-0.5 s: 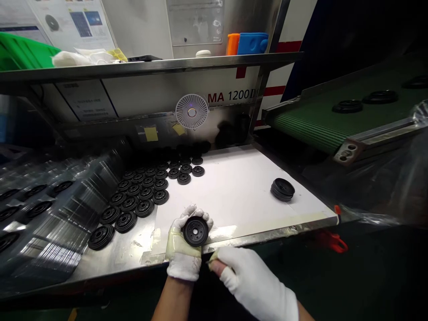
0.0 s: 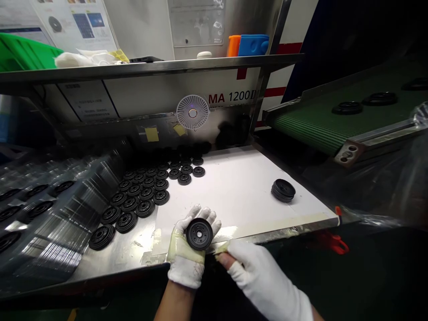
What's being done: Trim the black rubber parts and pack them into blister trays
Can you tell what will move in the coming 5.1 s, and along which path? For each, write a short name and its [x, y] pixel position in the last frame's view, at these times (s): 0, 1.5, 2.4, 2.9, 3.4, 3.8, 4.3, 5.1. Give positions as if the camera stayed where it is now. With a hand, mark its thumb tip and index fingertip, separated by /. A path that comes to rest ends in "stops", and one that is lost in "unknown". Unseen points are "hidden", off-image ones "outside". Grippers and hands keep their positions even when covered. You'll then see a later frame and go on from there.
black rubber disc: [199, 234] [188, 188] stops
black rubber disc: [284, 188] [244, 206] [201, 239] [200, 233] [202, 232] [202, 230] [202, 232] [203, 228]
small metal trimming knife: [217, 254] [250, 221] [215, 234] [213, 233] [215, 234] [213, 237] [214, 238] [211, 242]
left hand: [194, 217]/[197, 208] [216, 205]/[216, 197] [198, 215]/[201, 215] [193, 212]/[194, 211] [197, 214]/[200, 207] [196, 213]/[198, 204] [197, 213]/[199, 205] [198, 209]/[195, 205]
right hand: [222, 253]/[230, 266] [257, 219]/[246, 212] [219, 238]/[218, 245] [217, 238]/[216, 248] [219, 237]/[217, 243] [217, 239]/[216, 248] [218, 240]/[218, 249] [217, 244]/[217, 255]

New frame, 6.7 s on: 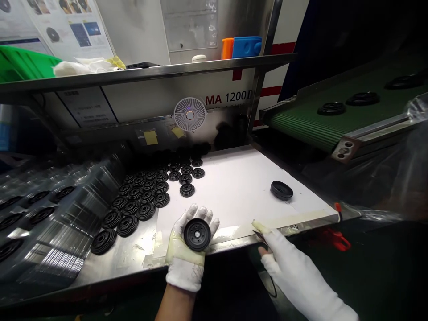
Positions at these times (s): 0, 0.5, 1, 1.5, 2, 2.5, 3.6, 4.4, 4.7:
black rubber disc: [197, 235] [196, 234] [194, 220] [177, 186] [175, 198] stops
black rubber disc: [282, 189] [282, 189] [279, 189] [230, 209] [201, 231] [196, 236] [197, 238] [196, 231] [197, 234]
small metal trimming knife: [261, 239] [299, 203] [288, 192] [238, 219] [215, 234] [212, 232] [212, 237] [205, 244] [210, 242]
left hand: [189, 213]/[192, 208] [187, 214]/[191, 208] [203, 214]/[202, 200] [192, 192]/[191, 179] [196, 215]/[196, 207] [191, 215]/[192, 209] [193, 218]/[195, 212] [190, 214]/[189, 209] [191, 215]/[191, 212]
right hand: [264, 248]/[256, 223] [289, 205]/[291, 199] [287, 191]/[286, 195] [244, 220]/[233, 217] [211, 238]/[205, 229] [218, 233]/[222, 243] [215, 239]/[215, 248] [210, 245]/[211, 258] [213, 245]/[214, 257]

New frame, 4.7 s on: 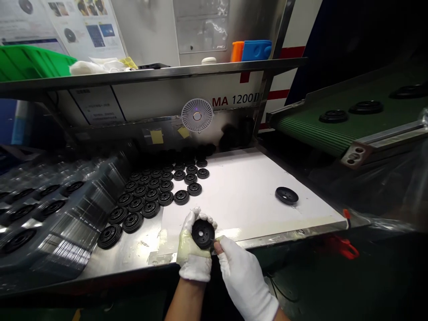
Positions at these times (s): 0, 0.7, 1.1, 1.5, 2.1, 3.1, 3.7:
black rubber disc: [203, 234] [203, 234] [204, 234] [203, 237] [201, 239] [209, 247] [203, 250]
small metal trimming knife: [215, 242] [211, 247] [211, 248] [212, 249] [210, 262] [259, 245] [257, 251]
left hand: [197, 214]/[196, 211] [195, 215]/[196, 210] [196, 214]/[196, 210] [196, 216]/[197, 213] [196, 217]/[200, 216] [202, 218]/[207, 220] [197, 220]/[200, 225]
right hand: [218, 245]/[219, 257] [216, 249]/[217, 260] [216, 249]/[218, 262] [217, 251]/[218, 264] [217, 258]/[222, 274] [264, 261]/[252, 231] [258, 255]/[266, 265]

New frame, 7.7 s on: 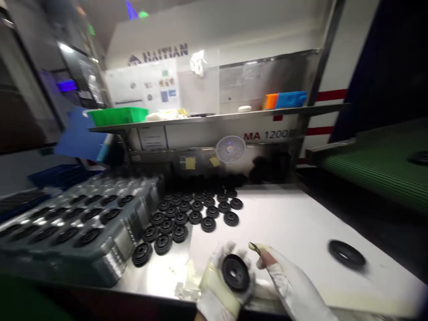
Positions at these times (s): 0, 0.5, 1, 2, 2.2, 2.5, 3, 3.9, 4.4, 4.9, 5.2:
black rubber disc: [235, 273] [241, 280] [241, 274] [237, 272] [239, 277] [236, 274] [235, 273] [237, 276] [236, 278] [232, 272] [233, 273]
small metal trimming knife: [257, 250] [257, 281] [252, 288] [244, 293] [251, 286] [242, 295] [243, 294] [244, 299] [246, 298] [242, 309] [257, 296]
left hand: [224, 247]/[229, 245] [237, 254]/[236, 247] [234, 253]/[233, 240] [229, 251]/[228, 243] [230, 254]/[229, 246] [229, 250]/[228, 241] [228, 252]/[226, 241] [229, 251]/[226, 244] [226, 249]/[227, 248] [222, 246]/[223, 245] [222, 247]/[223, 245]
right hand: [260, 257]/[256, 265] [263, 287]/[267, 304] [258, 291]/[258, 304] [251, 296]/[252, 314] [257, 296]/[256, 309] [249, 300]/[247, 315] [250, 299]/[250, 316] [252, 304]/outside [253, 304]/outside [248, 311]/outside [262, 304]/[265, 320]

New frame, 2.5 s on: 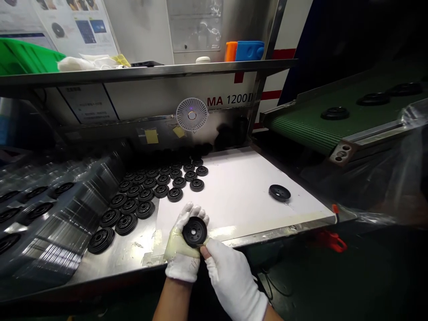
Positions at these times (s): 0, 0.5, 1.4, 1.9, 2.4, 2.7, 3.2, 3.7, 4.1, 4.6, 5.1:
black rubber disc: [280, 193] [280, 193] [280, 193] [280, 193] [280, 193] [280, 193] [280, 193] [280, 193] [283, 189] [215, 229] [204, 237]
black rubber disc: [195, 232] [195, 232] [196, 233] [195, 235] [191, 232] [192, 232] [191, 234] [182, 229] [162, 208] stops
small metal trimming knife: [202, 245] [203, 244] [204, 247] [205, 246] [202, 255] [213, 242] [204, 255] [283, 201] [282, 195] [218, 248] [220, 233]
left hand: [190, 214]/[189, 206] [189, 215]/[188, 206] [190, 214]/[187, 209] [188, 213]/[188, 212] [184, 211]/[184, 210] [184, 212]/[184, 211] [182, 215]/[182, 211] [192, 231]/[186, 208] [176, 210]/[174, 200] [207, 210]/[211, 207] [203, 219]/[200, 214]
right hand: [207, 247]/[206, 257] [208, 246]/[209, 258] [210, 249]/[212, 261] [210, 249]/[211, 260] [206, 255]/[214, 272] [216, 247]/[219, 257] [208, 257]/[214, 269] [274, 205]/[276, 200] [282, 194]/[280, 194] [225, 248]/[216, 241] [224, 238]/[228, 249]

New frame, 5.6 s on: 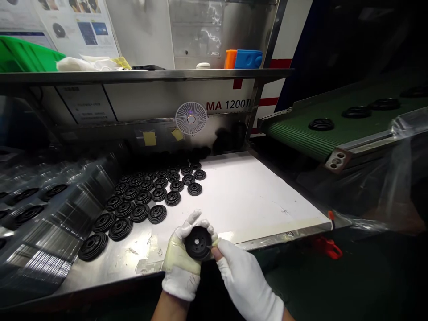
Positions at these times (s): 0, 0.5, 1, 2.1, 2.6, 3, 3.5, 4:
small metal trimming knife: [212, 247] [206, 251] [206, 252] [212, 250] [212, 247] [212, 249] [211, 251] [207, 257]
right hand: [217, 248]/[217, 258] [211, 251]/[211, 261] [212, 253]/[212, 263] [216, 253]/[215, 263] [216, 253]/[214, 262] [217, 253]/[215, 261] [216, 257]/[216, 268] [213, 261]/[213, 273]

